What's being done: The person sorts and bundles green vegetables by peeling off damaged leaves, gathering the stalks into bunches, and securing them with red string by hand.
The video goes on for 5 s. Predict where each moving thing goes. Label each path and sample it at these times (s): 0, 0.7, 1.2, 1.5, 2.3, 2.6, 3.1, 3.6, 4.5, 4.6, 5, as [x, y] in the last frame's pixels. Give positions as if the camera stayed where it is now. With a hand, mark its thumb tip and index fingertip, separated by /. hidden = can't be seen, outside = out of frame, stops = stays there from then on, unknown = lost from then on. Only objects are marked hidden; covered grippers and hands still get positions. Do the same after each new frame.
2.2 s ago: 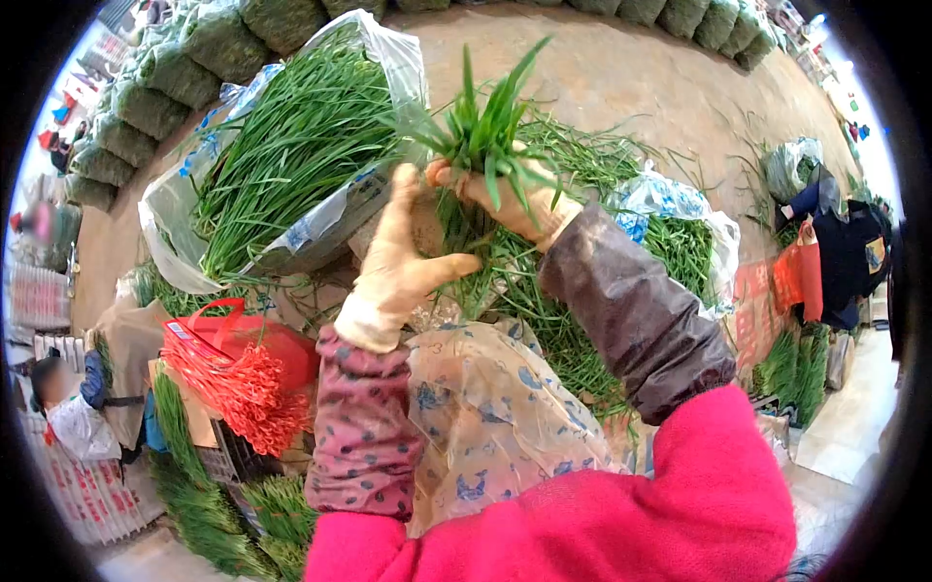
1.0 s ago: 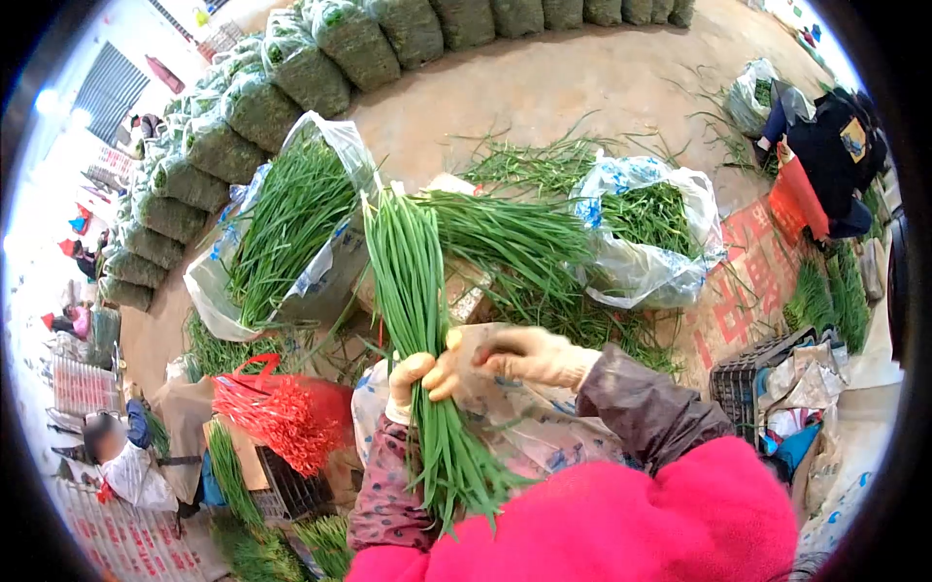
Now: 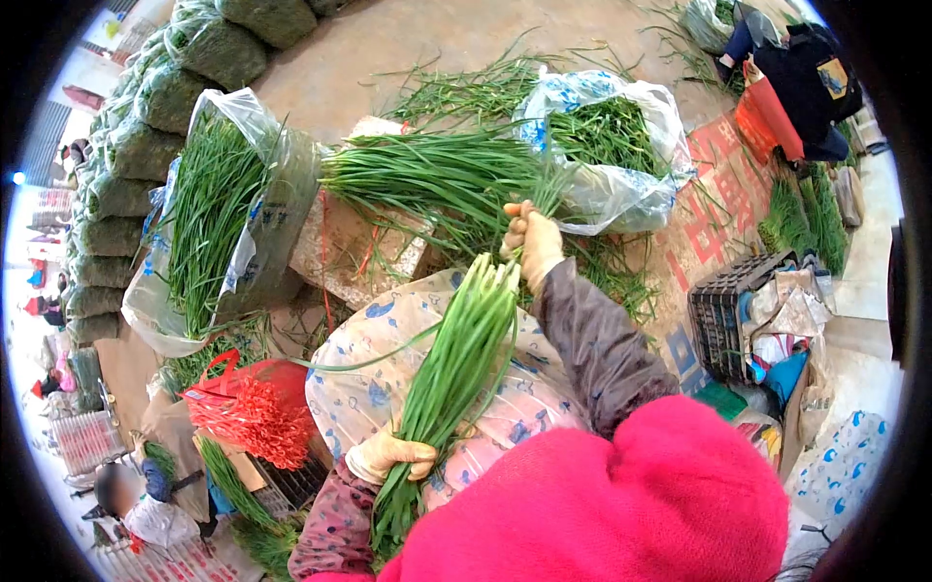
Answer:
bunch of green garlic chives: [449, 371] [428, 369] [421, 346] [418, 340] [450, 364] [447, 369] [435, 372] [439, 372] [448, 366] [454, 363] [450, 371]
left hand: [433, 451]/[450, 428] [427, 450]/[431, 396] [394, 426]/[390, 370] [388, 426]/[390, 374] [452, 397]/[431, 347] [436, 393]/[415, 379] [413, 386]/[402, 390] [428, 384]/[405, 371] [428, 380]/[423, 362] [432, 382]/[427, 364] [416, 387]/[413, 373]
right hand: [524, 198]/[504, 212] [479, 287]/[469, 273] [538, 259]/[533, 241] [548, 306]/[553, 272] [483, 260]/[454, 271] [492, 322]/[491, 307] [465, 338]/[463, 305] [458, 341]/[474, 322] [468, 329]/[479, 319] [483, 315]/[492, 308] [563, 251]/[566, 230]

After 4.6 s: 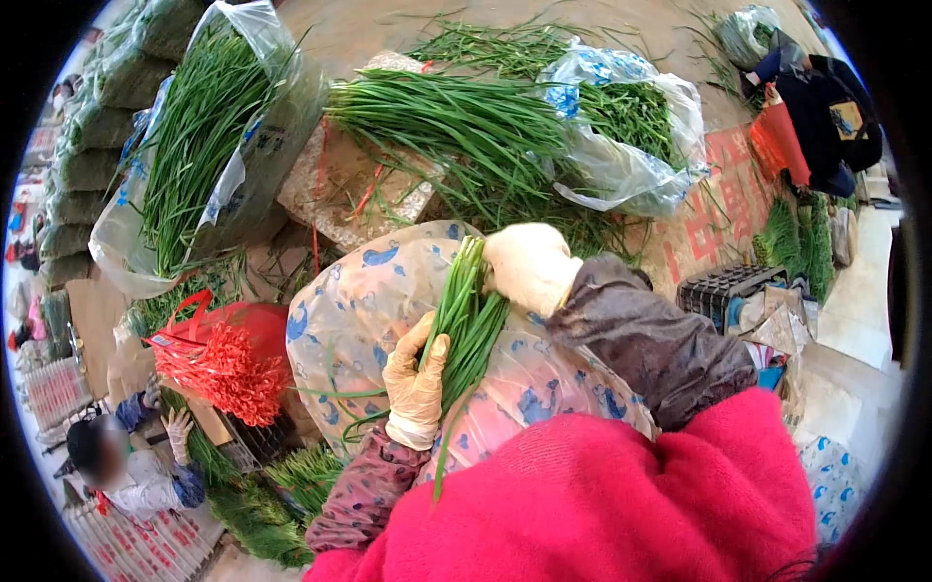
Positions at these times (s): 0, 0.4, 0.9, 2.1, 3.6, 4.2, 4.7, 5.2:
bunch of green garlic chives: [466, 323] [463, 331] [458, 329] [460, 324] [615, 146] [449, 184] [400, 99] [397, 93]
left hand: [442, 343]/[437, 322] [423, 347]/[419, 330] [416, 342]/[409, 327] [417, 332]/[397, 300] [388, 345]/[326, 265] [503, 197]/[438, 128] [425, 148]/[378, 124] [368, 132]/[380, 97]
right hand: [502, 275]/[510, 267] [598, 221]/[601, 200] [494, 293]/[503, 271] [577, 291]/[560, 246] [681, 39]/outside [536, 95]/outside [459, 132]/[444, 89] [414, 118]/[404, 81]

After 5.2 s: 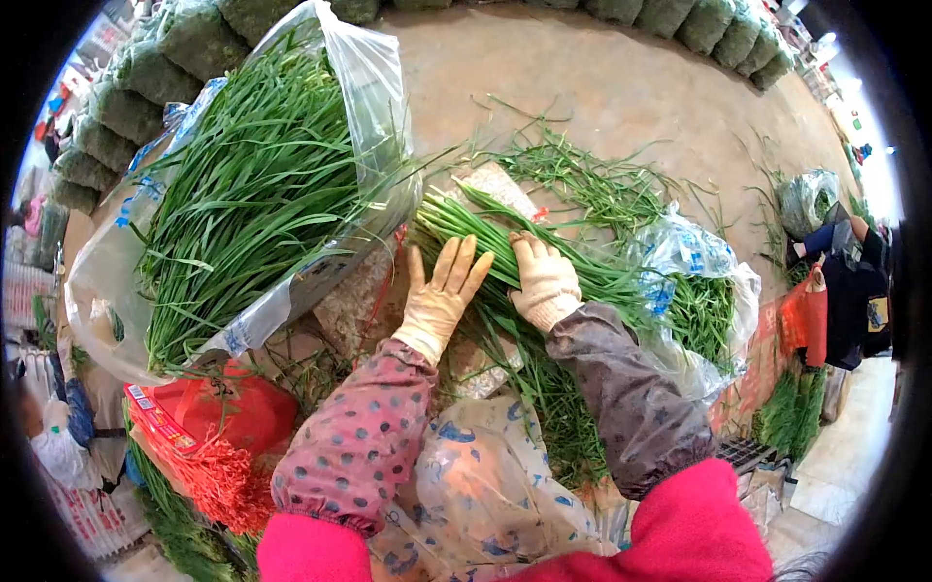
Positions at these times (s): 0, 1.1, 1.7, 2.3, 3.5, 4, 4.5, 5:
bunch of green garlic chives: [507, 250] [497, 287] hidden hidden hidden hidden hidden hidden
bunch of green garlic chives: hidden hidden hidden hidden [129, 323] [136, 299] [128, 296] [91, 285]
left hand: [454, 284]/[488, 253] [366, 385]/[301, 336] [243, 334]/[185, 321] [245, 333]/[193, 313] [170, 331]/[149, 319] [174, 330]/[157, 328] [172, 328]/[128, 316] [217, 308]/[176, 284]
right hand: [514, 289]/[520, 238] [539, 287]/[543, 223] [147, 294]/[144, 264] [159, 272]/[152, 256] [157, 352]/[120, 332] [131, 299]/[115, 282] [135, 308]/[110, 290] [89, 295]/[71, 263]

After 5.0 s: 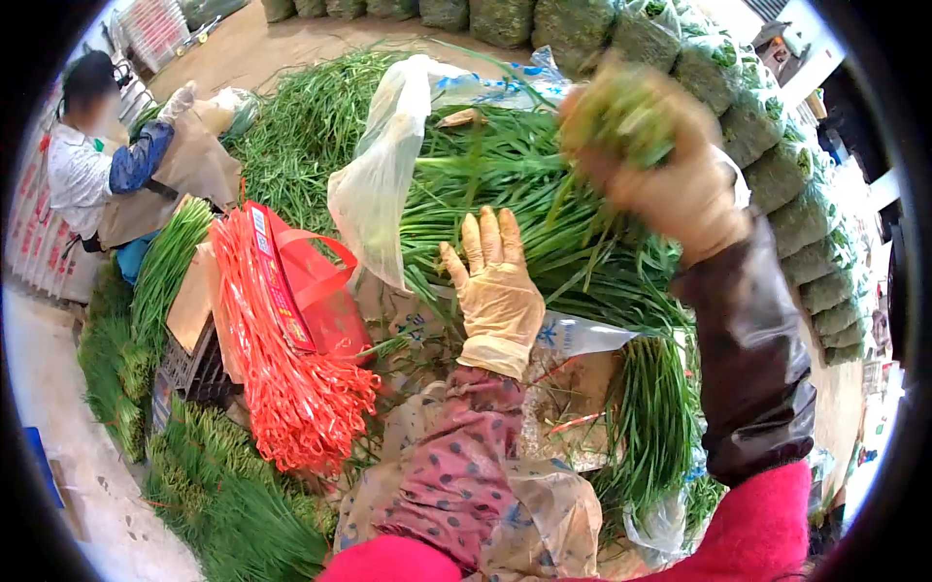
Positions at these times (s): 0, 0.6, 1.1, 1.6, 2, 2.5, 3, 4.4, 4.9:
bunch of green garlic chives: [619, 182] [890, 254] [643, 527] [760, 473] [622, 432] [628, 504] outside outside outside
left hand: [514, 269]/[500, 212] [589, 453]/[588, 375] outside/[650, 555] [703, 537]/[729, 501] [583, 409]/[606, 409] [608, 540]/[596, 511] [608, 574]/[615, 563] outside outside
right hand: [585, 169]/[580, 106] [805, 353]/[846, 325] outside [697, 548]/[734, 473] [632, 481]/[665, 431] [638, 514]/[651, 496] outside outside/[645, 566] [694, 574]/[690, 563]

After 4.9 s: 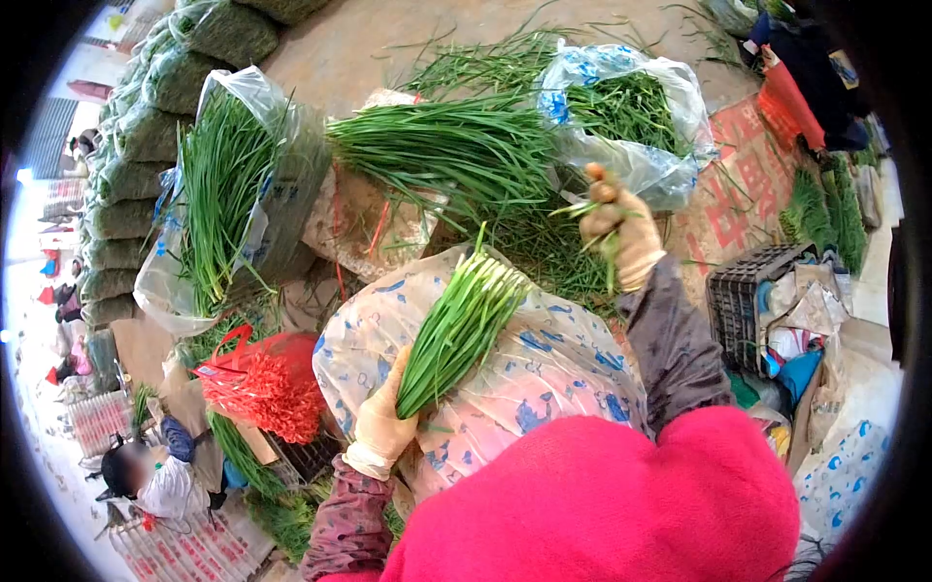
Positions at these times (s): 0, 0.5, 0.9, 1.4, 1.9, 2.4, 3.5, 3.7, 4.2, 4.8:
left hand: [413, 402]/[403, 346] [431, 405]/[413, 363] [436, 408]/[421, 375] [422, 408]/[415, 360] [419, 409]/[414, 352] [421, 409]/[406, 355] [398, 380]/[417, 343] [403, 380]/[428, 344] [383, 403]/[400, 358] [391, 410]/[406, 362]
right hand: [610, 177]/[587, 176] [511, 298]/[507, 268] [534, 257]/[532, 217] [498, 291]/[495, 261] [567, 255]/[562, 210] [563, 199]/[547, 202] [562, 279]/[573, 247] [457, 300]/[467, 272] [560, 206]/[542, 203] [537, 305]/[516, 272]

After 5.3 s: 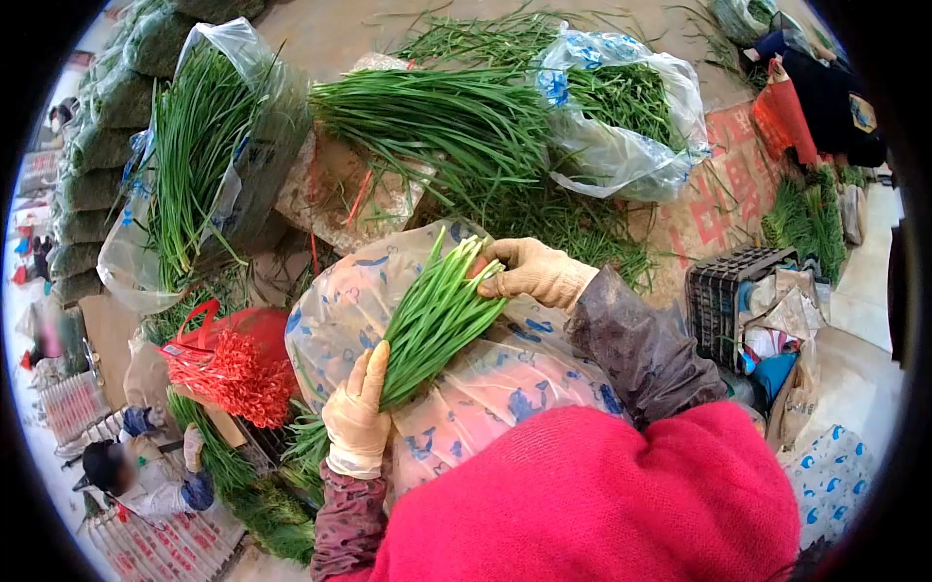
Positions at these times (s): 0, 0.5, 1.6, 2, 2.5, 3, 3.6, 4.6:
bunch of green garlic chives: [430, 327] [428, 329] [410, 346] [415, 346] [396, 338] [396, 339] [395, 329] [402, 339]
left hand: [371, 397]/[385, 343] [380, 392]/[381, 343] [401, 434]/[397, 398] [402, 431]/[400, 395] [394, 423]/[401, 381] [388, 427]/[397, 380] [406, 420]/[413, 369] [385, 429]/[396, 338]
right hand: [479, 292]/[471, 278] [484, 285]/[478, 272] [519, 182]/[518, 185] [469, 245]/[468, 246] [539, 239]/[527, 208] [547, 195]/[533, 185] [490, 264]/[441, 209] [425, 174]/[418, 160]

